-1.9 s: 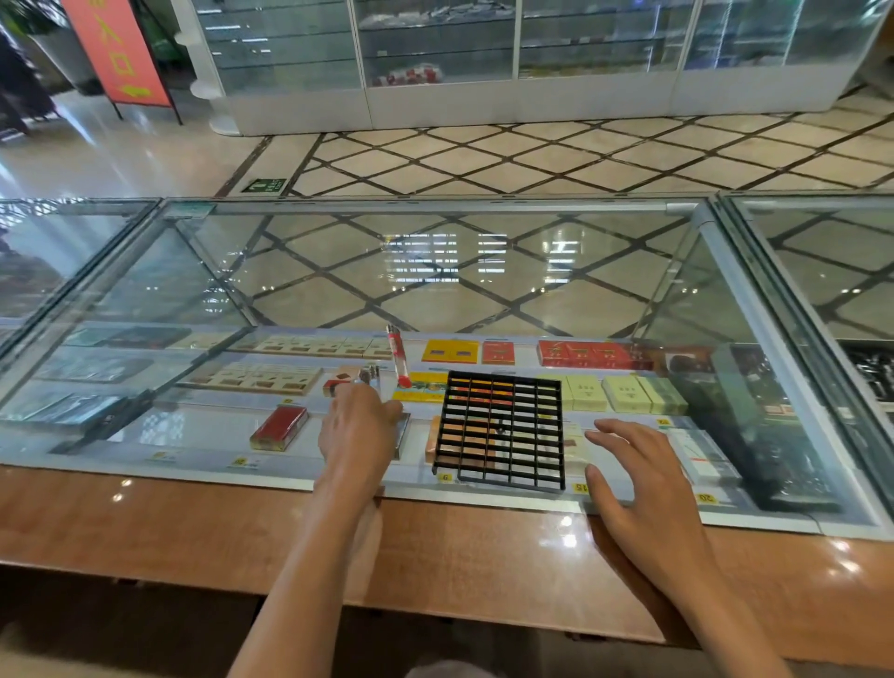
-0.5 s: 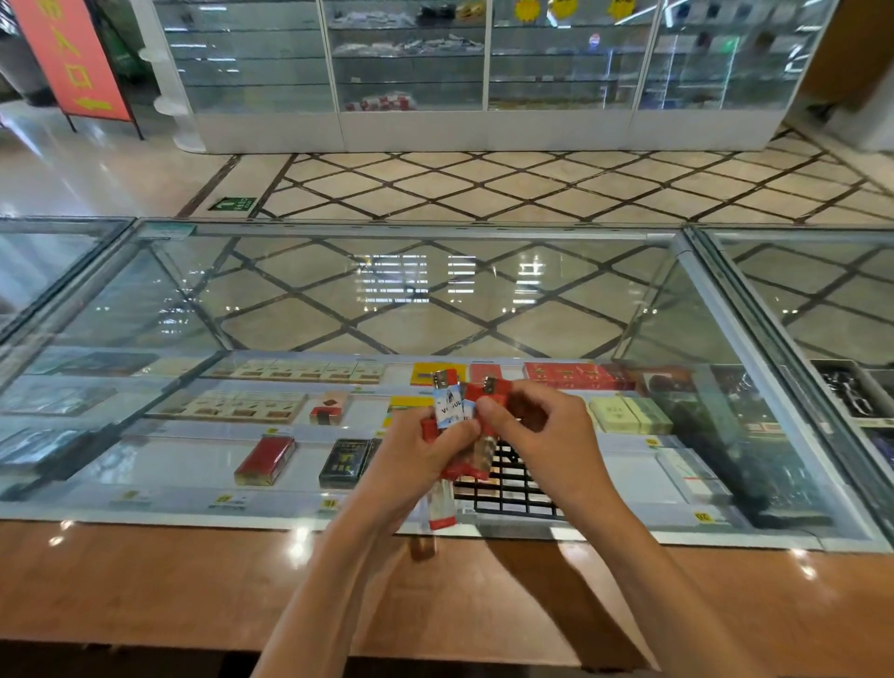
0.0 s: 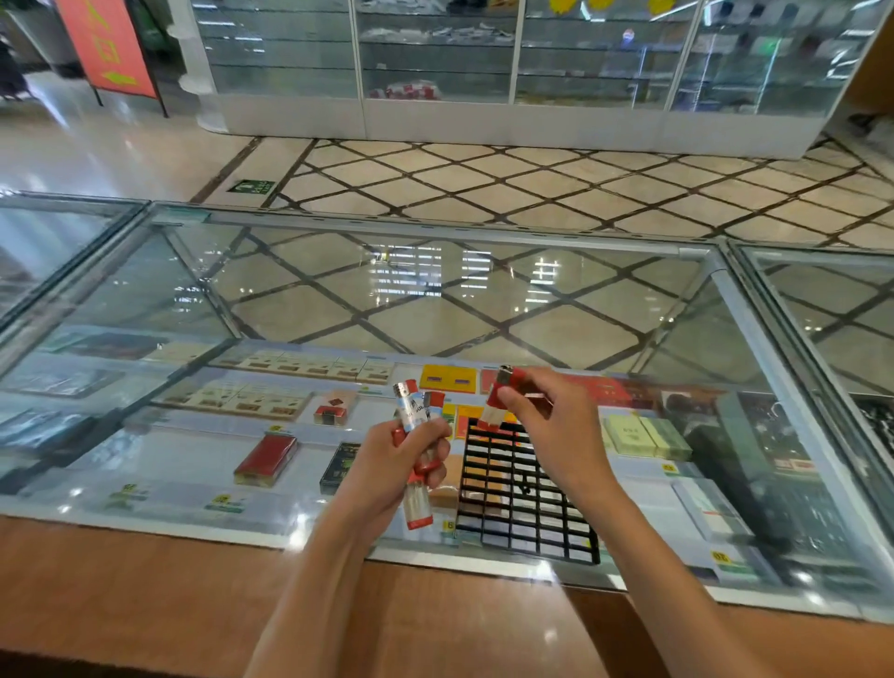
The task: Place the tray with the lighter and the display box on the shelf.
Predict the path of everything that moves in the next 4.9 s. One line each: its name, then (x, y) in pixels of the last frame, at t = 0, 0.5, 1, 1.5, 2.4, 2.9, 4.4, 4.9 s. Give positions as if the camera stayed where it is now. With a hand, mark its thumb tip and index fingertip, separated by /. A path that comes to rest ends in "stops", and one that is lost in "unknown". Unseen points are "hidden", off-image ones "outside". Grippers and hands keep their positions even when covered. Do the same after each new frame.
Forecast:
red lighter with blue-white label: hidden hidden (477, 429) (521, 403) stops
red lighter with blue-white label: (412, 412) (422, 417) (443, 430) (401, 441) (484, 459) (515, 425) stops
red lighter with clear body: (416, 496) (413, 511) (440, 536) (389, 535) (425, 551) (427, 538) (510, 477) (512, 448)
left hand: (446, 424)/(449, 436) (461, 435)/(463, 452) (482, 447)/(486, 460) (430, 442)/(431, 458) (486, 478)/(502, 491) (444, 521)/(471, 481) (443, 477)/(449, 430) (424, 510)/(427, 463)
right hand: (498, 387)/(492, 373) (478, 402)/(477, 384) (486, 430)/(481, 426) (532, 394)/(532, 375) (494, 447)/(492, 438) (531, 421)/(533, 400) (501, 492)/(506, 459) (510, 440)/(518, 432)

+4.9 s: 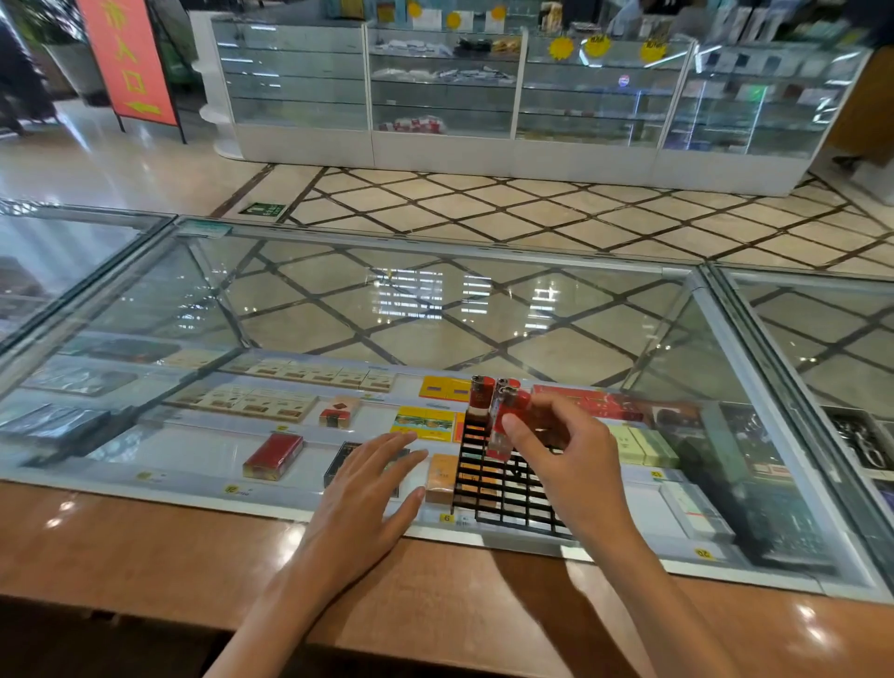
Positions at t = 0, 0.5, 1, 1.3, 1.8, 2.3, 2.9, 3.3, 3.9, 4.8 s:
black plastic grid tray: (508, 482) (508, 482) (508, 482) (508, 482) (508, 482) (550, 461) (652, 512) outside hidden hidden
red lighter: (479, 394) (479, 394) (479, 394) (479, 394) (479, 394) (481, 375) (601, 414) outside hidden hidden
red lighter with blue-white label: (506, 389) (506, 389) (506, 389) (506, 389) (506, 389) (510, 374) (636, 423) outside hidden hidden
red lighter with blue-white label: (509, 403) (509, 403) (509, 403) (509, 403) (509, 403) (518, 400) (639, 444) outside hidden hidden
red lighter with clear body: (503, 422) (479, 407) (477, 406) (481, 407) (481, 407) (486, 399) (595, 434) outside hidden hidden
left hand: (423, 488)/(427, 447) (419, 490)/(425, 450) (421, 491)/(425, 450) (422, 490)/(426, 449) (489, 465)/(473, 434) (518, 475)/(483, 441) (600, 522)/(589, 474) outside unknown
right hand: (501, 415)/(508, 407) (484, 404)/(484, 381) (485, 408)/(487, 370) (498, 405)/(511, 360) (543, 495)/(565, 468) (567, 484)/(591, 442) (641, 540)/(667, 517) outside unknown

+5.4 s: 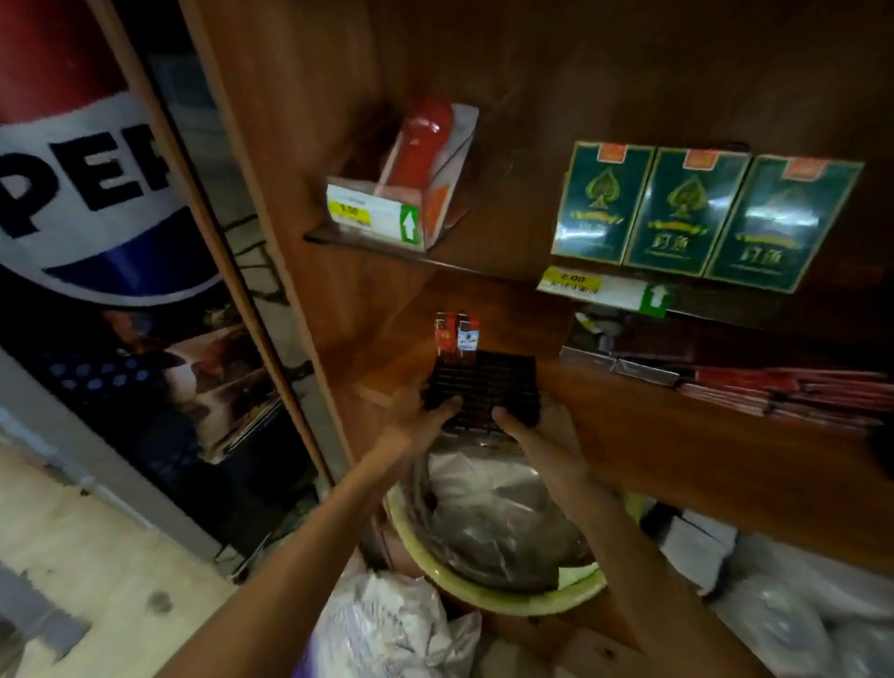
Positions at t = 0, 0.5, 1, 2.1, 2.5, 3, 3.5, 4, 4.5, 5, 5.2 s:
red lighter with clear body: (446, 337) (465, 327) (459, 327) hidden hidden hidden hidden hidden hidden hidden hidden
left hand: (458, 396)/(453, 376) (468, 374)/(460, 370) (462, 363)/(462, 369) unknown
right hand: (488, 406)/(497, 383) (497, 390)/(519, 379) (502, 391)/(519, 388) unknown

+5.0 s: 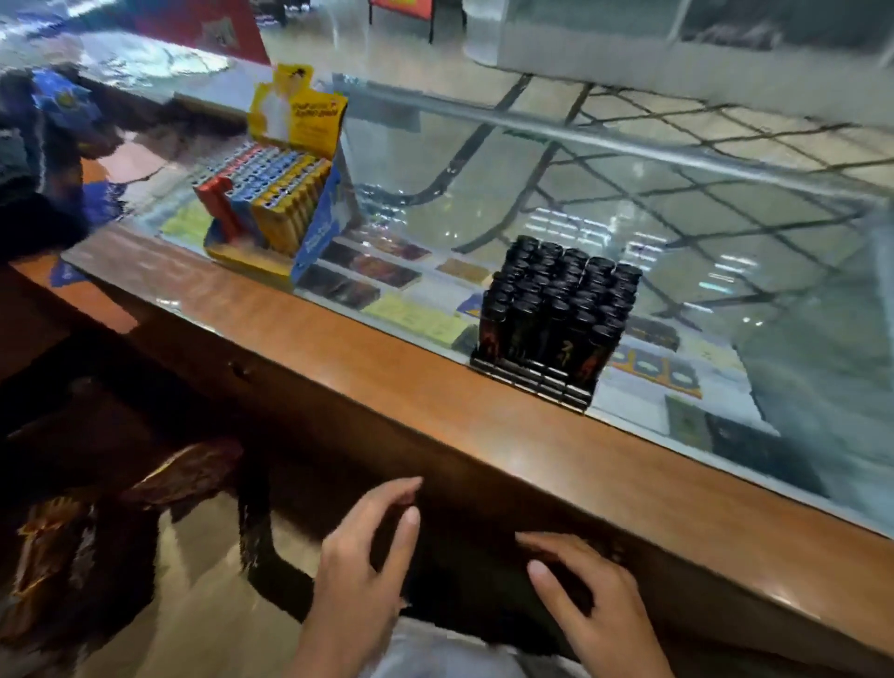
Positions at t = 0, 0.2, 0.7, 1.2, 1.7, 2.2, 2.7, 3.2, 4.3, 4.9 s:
tray full of black lighters: (553, 319) (553, 319) (557, 318) (551, 305) (563, 313) (701, 384) outside hidden hidden hidden
left hand: (417, 513)/(431, 487) (428, 410)/(438, 391) (519, 352)/(497, 334) (525, 343)/(497, 314) (532, 369)/(516, 335) (627, 442)/(640, 401) outside unknown
right hand: (525, 565)/(513, 544) (561, 496)/(550, 471) (559, 370)/(591, 357) (551, 354)/(574, 337) (554, 372)/(584, 347) (648, 453)/(696, 423) outside unknown

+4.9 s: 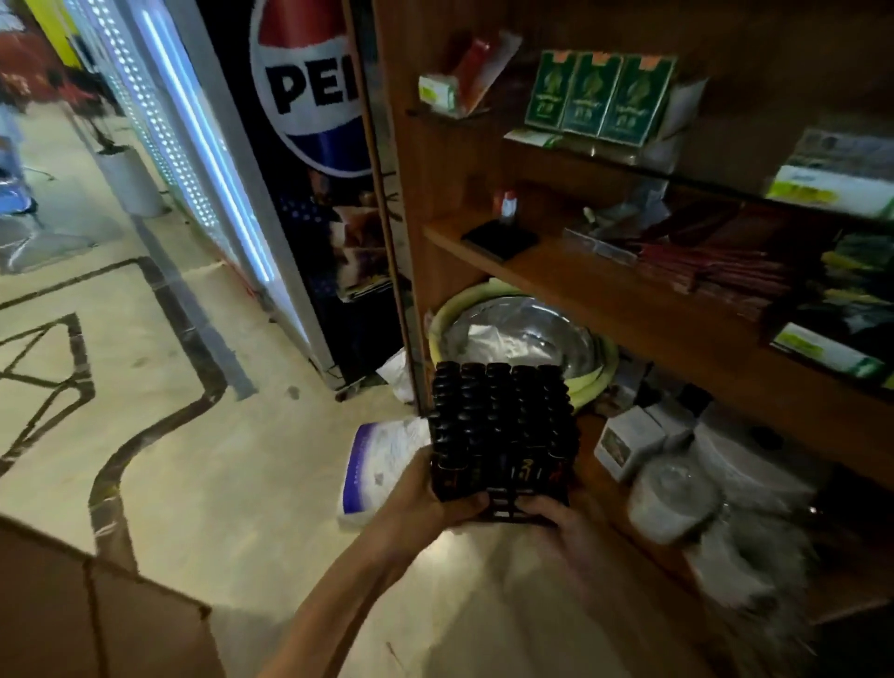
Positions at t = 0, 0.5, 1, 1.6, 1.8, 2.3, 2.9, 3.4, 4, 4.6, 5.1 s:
tray full of black lighters: (503, 435) (536, 286) (572, 244) (584, 247) (584, 253) (579, 244) (579, 243) hidden hidden hidden hidden
left hand: (485, 498)/(469, 451) (511, 327)/(514, 305) (554, 278)/(556, 259) (564, 285)/(569, 273) (563, 292)/(567, 268) (553, 258)/(561, 274) (594, 405)/(606, 402) outside unknown
right hand: (510, 513)/(508, 473) (534, 339)/(548, 313) (566, 282)/(580, 271) (567, 282)/(596, 277) (567, 294)/(598, 280) (573, 296)/(606, 283) (620, 502)/(626, 486) outside unknown

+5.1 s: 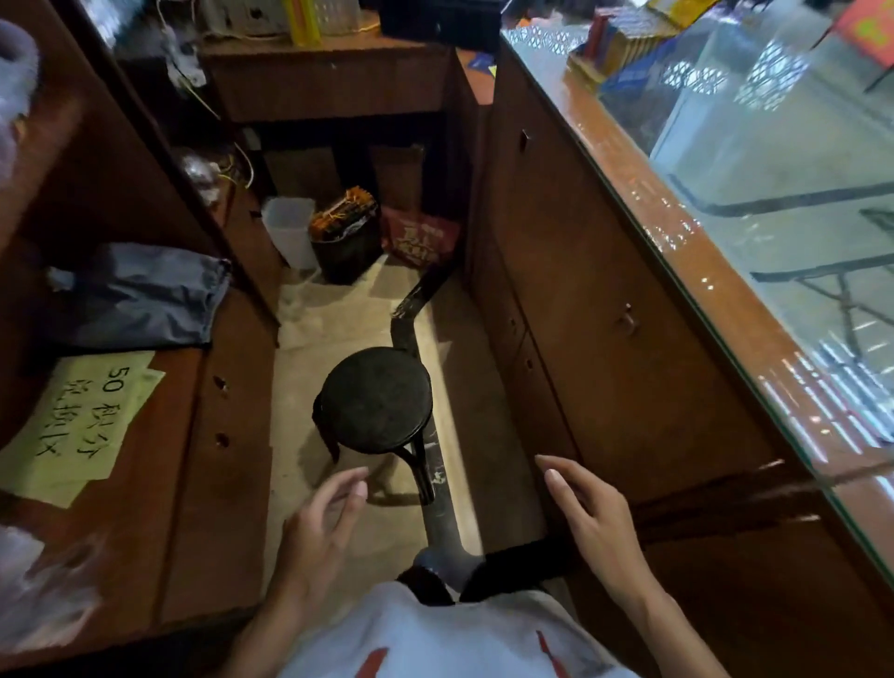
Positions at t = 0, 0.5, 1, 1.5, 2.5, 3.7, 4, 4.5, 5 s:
yellow display box of colourful lighters: (636, 39) (636, 39) (636, 39) (636, 39) (636, 39) (633, 32) (638, 28) (660, 23) (711, 64)
left hand: (365, 487)/(372, 473) (407, 305)/(413, 304) (433, 187)/(440, 181) (442, 102)/(448, 101) (558, 21)/(570, 29) (589, 58)/(597, 60) (590, 56)/(603, 58) (604, 64)/(623, 58) (637, 100)/(665, 108)
right hand: (550, 474)/(532, 460) (520, 295)/(510, 293) (521, 215)/(514, 214) (510, 140)/(506, 144) (545, 39)/(552, 38) (604, 52)/(615, 60) (596, 55)/(613, 62) (605, 53)/(637, 49) (632, 95)/(674, 102)

